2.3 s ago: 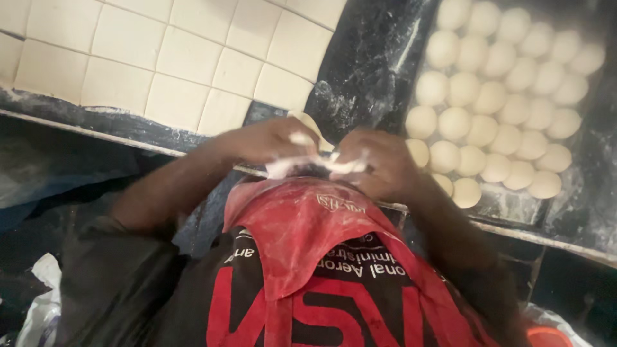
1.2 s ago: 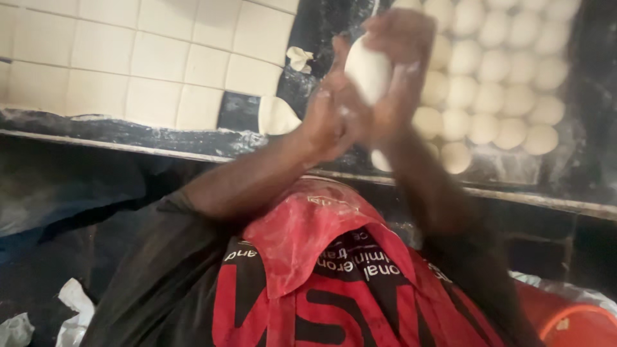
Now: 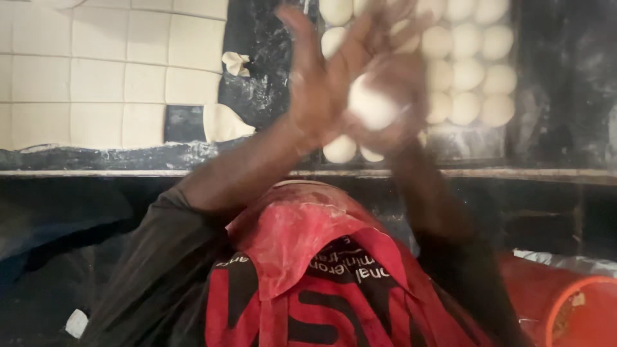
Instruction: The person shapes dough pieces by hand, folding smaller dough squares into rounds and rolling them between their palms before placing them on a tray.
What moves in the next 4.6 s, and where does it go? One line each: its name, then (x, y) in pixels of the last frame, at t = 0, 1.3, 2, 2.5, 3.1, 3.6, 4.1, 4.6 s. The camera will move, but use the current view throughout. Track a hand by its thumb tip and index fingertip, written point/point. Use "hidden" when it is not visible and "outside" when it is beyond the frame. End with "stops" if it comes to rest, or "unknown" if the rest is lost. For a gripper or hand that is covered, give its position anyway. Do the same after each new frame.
dough portion: (374, 102) (455, 141) stops
dough portion: (192, 87) (235, 73) (253, 82) (251, 85) (204, 92) (261, 75) (272, 50) (297, 47)
crumpled dough scrap: (235, 65) (235, 65) (305, 55) hidden hidden hidden hidden hidden
left hand: (316, 69)/outside (210, 53)/(208, 49) (228, 76)/(238, 67) (230, 87)/(239, 65) (184, 59)/(206, 72) (250, 47)/(262, 59) (273, 33)/(270, 38) (317, 29)/(302, 34)
right hand: (314, 119)/(351, 85) (494, 161)/(493, 156) (304, 82)/(297, 62) (311, 53)/(300, 49) (276, 113)/(261, 80) (279, 125)/(278, 114) (293, 72)/(289, 74) (339, 48)/(307, 42)

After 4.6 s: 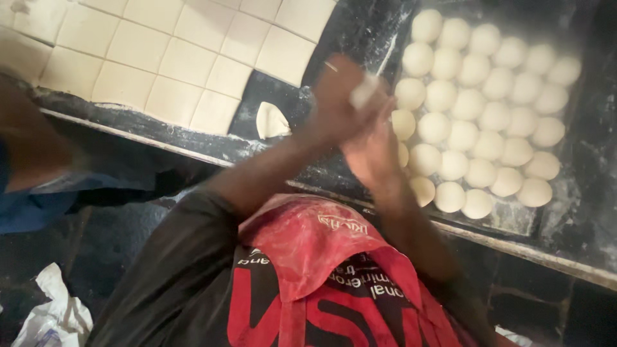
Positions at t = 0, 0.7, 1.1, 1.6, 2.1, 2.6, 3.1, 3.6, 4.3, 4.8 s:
dough portion: (364, 93) (419, 94) (361, 139) (399, 111) (350, 136) (330, 92) (302, 92) (312, 83) (381, 65) (532, 136)
left hand: (378, 82)/(364, 83) (376, 84)/(421, 43) (330, 74)/outside (318, 74)/(418, 12) (309, 45)/(409, 12) (323, 51)/(356, 42) (288, 75)/(304, 67) (308, 72)/(316, 64) (320, 71)/(341, 46) (359, 30)/(421, 21)
right hand: (390, 102)/(362, 90) (387, 112)/(403, 85) (349, 134)/(368, 119) (372, 103)/(413, 72) (346, 119)/(385, 91) (328, 105)/(359, 62) (312, 141)/(311, 125) (367, 139)/(365, 124) (318, 103)/(349, 55) (355, 121)/(397, 89)

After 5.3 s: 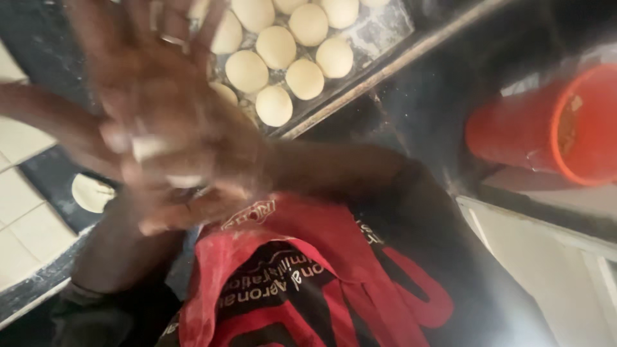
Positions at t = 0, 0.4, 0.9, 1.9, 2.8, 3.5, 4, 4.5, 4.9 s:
dough portion: (159, 157) (165, 162) outside (404, 52) stops
dough portion: (21, 137) (21, 137) (80, 84) (118, 168) (113, 144) (56, 310) (11, 130) (95, 193) (75, 137)
small dough scrap: hidden hidden hidden hidden hidden hidden hidden (185, 123) (134, 118)
left hand: outside (65, 111)/(131, 9) (83, 73)/(67, 60) (57, 158)/(62, 140) (95, 72)/(76, 39) outside outside/(30, 31) (73, 140)/(105, 128) (59, 94)/(83, 51)
right hand: (139, 201)/(136, 142) (175, 206)/(156, 173) (453, 11)/outside (162, 120)/(130, 108) (128, 74)/(103, 43) (83, 228)/(39, 183) (103, 109)/(77, 83) (194, 134)/(168, 126) (118, 149)/(92, 122)

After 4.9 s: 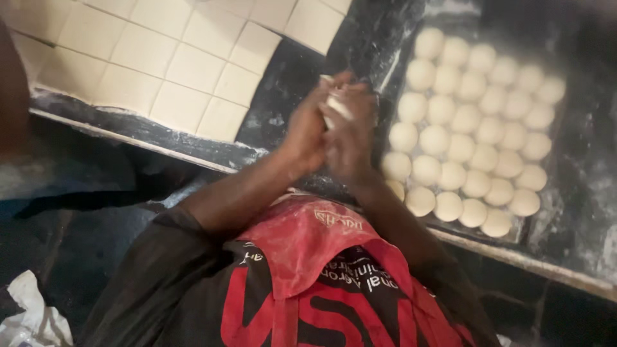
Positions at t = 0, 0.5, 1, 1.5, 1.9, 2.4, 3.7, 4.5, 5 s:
dough portion: (336, 108) (382, 117) (375, 148) (387, 144) (375, 155) (533, 254) hidden hidden hidden
small dough scrap: (343, 125) (315, 94) (315, 94) (315, 94) (315, 94) (315, 94) (318, 91) hidden hidden
dough portion: (313, 24) (313, 24) (313, 24) (313, 24) (313, 24) hidden (303, 37) (252, 86) (242, 69)
triangular dough piece: outside outside outside outside outside outside outside outside (305, 52)
left hand: (316, 83)/(343, 81) (345, 104)/(394, 77) (319, 86)/(411, 51) (354, 75)/(423, 76) (369, 51)/(432, 73) (348, 93)/(350, 111) (283, 17)/(289, 28) (221, 47)/(253, 58) (223, 52)/(241, 47)
right hand: (333, 129)/(334, 109) (335, 140)/(375, 94) (343, 154)/(381, 130) (373, 160)/(423, 139) (329, 174)/(372, 145) (485, 238)/(502, 234) (322, 125)/(324, 105) (333, 41)/(345, 17) (308, 106)/(324, 85)

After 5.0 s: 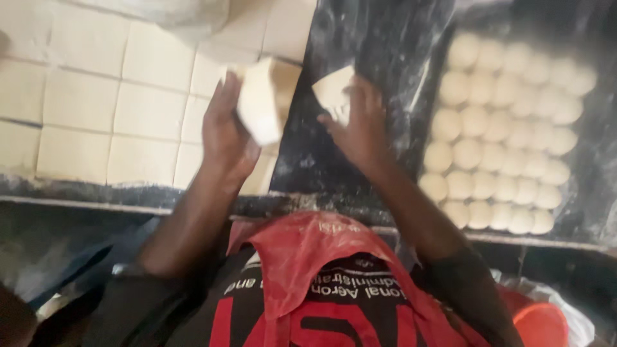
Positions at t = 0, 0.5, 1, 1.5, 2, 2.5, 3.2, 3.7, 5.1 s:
dough portion: (262, 101) (363, 84) (366, 114) (356, 118) (396, 136) (379, 163) (299, 197) (294, 117) (405, 163)
triangular dough piece: (335, 92) (343, 121) stops
small dough scrap: hidden hidden hidden hidden hidden hidden (334, 180) (361, 75) (361, 75)
left hand: (239, 80)/(257, 69) (371, 67)/(358, 52) (378, 81)/(371, 74) (365, 82)/(357, 94) (405, 118)/(406, 99) (364, 97)/(418, 73) (334, 202)/(329, 197) (278, 77)/(294, 85) (357, 101)/(448, 79)
right hand: (327, 115)/(344, 93) (332, 126)/(348, 114) (424, 119)/(412, 117) (368, 131)/(377, 118) (407, 128)/(409, 105) (354, 154)/(381, 139) (342, 187)/(332, 191) (361, 134)/(370, 111) (371, 169)/(410, 152)

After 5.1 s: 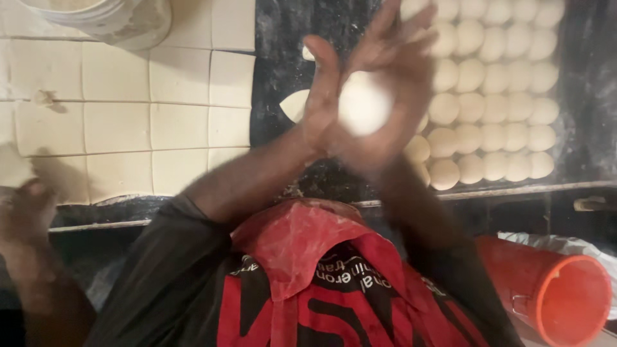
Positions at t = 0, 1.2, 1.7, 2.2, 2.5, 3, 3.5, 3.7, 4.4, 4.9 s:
dough portion: (364, 102) (352, 110) outside stops
small dough scrap: (308, 53) (308, 53) (308, 53) (308, 53) (335, 30) hidden hidden hidden hidden hidden
dough portion: hidden hidden hidden hidden outside (299, 84) (314, 91) (297, 83) (350, 70) (324, 88)
left hand: (300, 52)/(385, 8) (283, 5)/outside unknown
right hand: (330, 114)/(358, 84) (338, 125)/(358, 89) (437, 8)/outside (404, 52)/(407, 40) (338, 43)/(339, 19) (321, 86)/(315, 88) (318, 98)/(321, 69) (316, 97)/(314, 80) (375, 48)/(368, 32) (313, 83)/(326, 48)

